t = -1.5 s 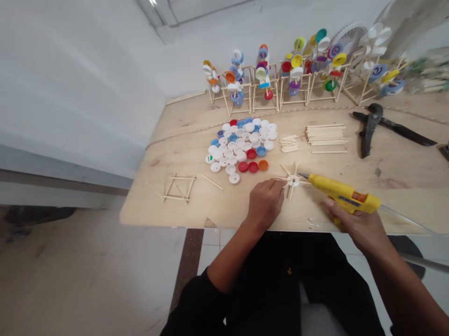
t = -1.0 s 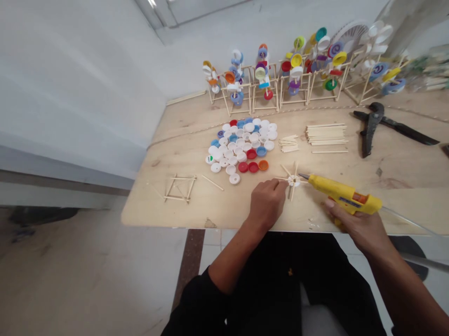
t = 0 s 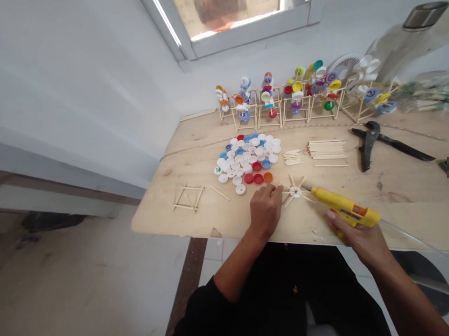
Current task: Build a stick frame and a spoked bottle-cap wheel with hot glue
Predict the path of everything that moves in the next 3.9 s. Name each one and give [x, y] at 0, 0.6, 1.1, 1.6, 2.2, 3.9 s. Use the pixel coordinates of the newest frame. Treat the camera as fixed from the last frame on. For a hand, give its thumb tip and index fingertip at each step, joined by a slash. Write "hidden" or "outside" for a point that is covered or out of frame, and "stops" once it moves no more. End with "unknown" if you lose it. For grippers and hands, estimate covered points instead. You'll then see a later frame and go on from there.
yellow hot glue gun: [345, 207] [352, 207] [370, 206] [372, 202] [371, 205] hidden
left hand: [278, 194]/[281, 190] [289, 207]/[285, 209] [286, 186]/[286, 189] [288, 172]/[289, 175] [307, 212]/[308, 201] [287, 179]/[289, 178]
right hand: [325, 212]/[330, 210] [331, 211]/[335, 213] [347, 207]/[351, 214] [348, 204]/[354, 216] [347, 206]/[354, 216] unknown

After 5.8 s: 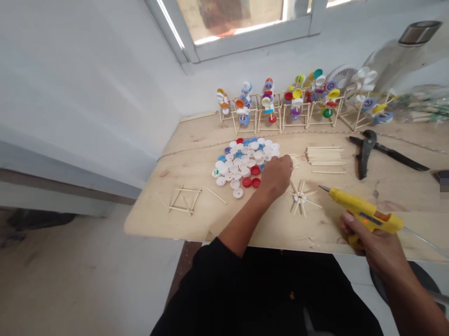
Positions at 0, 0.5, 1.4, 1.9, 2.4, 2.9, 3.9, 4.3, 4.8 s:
yellow hot glue gun: [365, 212] [360, 218] [333, 232] [331, 230] [332, 230] [330, 231] [335, 225] [333, 223] [344, 217]
left hand: [288, 169]/[290, 171] [287, 211]/[287, 207] [285, 212]/[289, 208] [285, 212]/[289, 209] [285, 212]/[288, 210] [286, 212]/[289, 210] [285, 211]/[288, 209] [285, 212]/[289, 209] [282, 209]/[286, 207]
right hand: [342, 215]/[346, 222] [335, 223]/[340, 221] [317, 235]/[322, 235] [317, 234]/[321, 234] [317, 234]/[322, 234] [316, 234]/[323, 236] [321, 232]/[327, 235] [320, 230]/[327, 233] unknown

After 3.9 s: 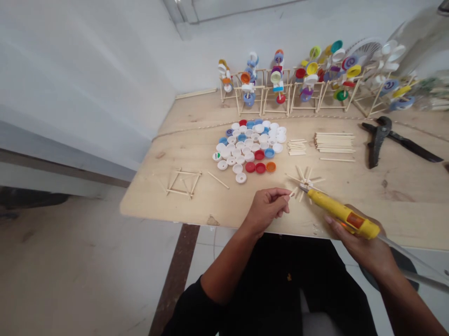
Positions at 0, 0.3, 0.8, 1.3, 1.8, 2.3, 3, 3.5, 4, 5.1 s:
yellow hot glue gun: [343, 214] [341, 211] [353, 206] [364, 201] [363, 202] [363, 202] [362, 202] [367, 203] [368, 205] [424, 180]
spoked bottle-cap wheel: [306, 184] [306, 184] [306, 184] [306, 184] [306, 184] [306, 184] [306, 184] [308, 183] [313, 178] [331, 186]
left hand: [292, 197]/[295, 196] [292, 198]/[295, 196] [289, 195]/[293, 194] [291, 192]/[297, 190] [292, 192]/[296, 188] [294, 190]/[294, 187] [291, 191]/[293, 180] [310, 209]/[307, 184] [309, 207]/[307, 183] [295, 201]/[294, 195]

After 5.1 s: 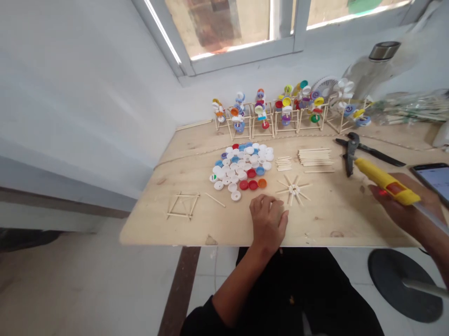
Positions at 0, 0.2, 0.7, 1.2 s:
yellow hot glue gun: [385, 181] [384, 162] [374, 163] [359, 162]
left hand: [285, 212]/[284, 206] [294, 210]/[287, 209] [281, 206]/[280, 208] [272, 209]/[272, 211]
right hand: [373, 185]/[377, 179] [379, 171]/[383, 159] [372, 173]/[376, 164] [370, 171]/[362, 162]

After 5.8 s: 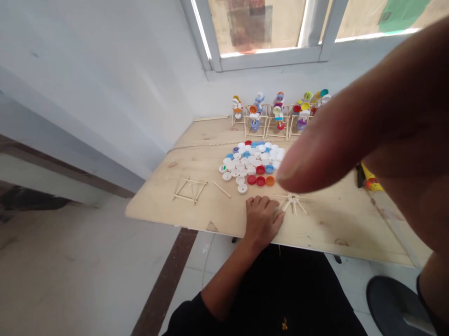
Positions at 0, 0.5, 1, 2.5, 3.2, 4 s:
spoked bottle-cap wheel: [293, 198] [293, 198] [293, 198] [269, 205] stops
left hand: [281, 212]/[279, 209] [286, 215]/[280, 209] [293, 214]/[284, 210] [252, 211]/[253, 215] [253, 213]/[254, 213] [259, 210]/[261, 213]

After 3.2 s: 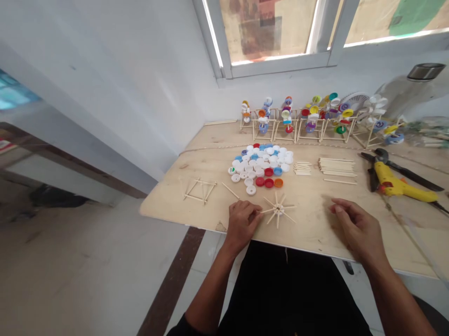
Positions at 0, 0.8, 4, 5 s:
left hand: [262, 215]/[262, 215] [267, 212]/[269, 215] [262, 213]/[265, 216] [232, 202]/[237, 198]
right hand: [335, 207]/[333, 203] [334, 208]/[332, 204] [364, 265]/[347, 250] [305, 205]/[303, 203]

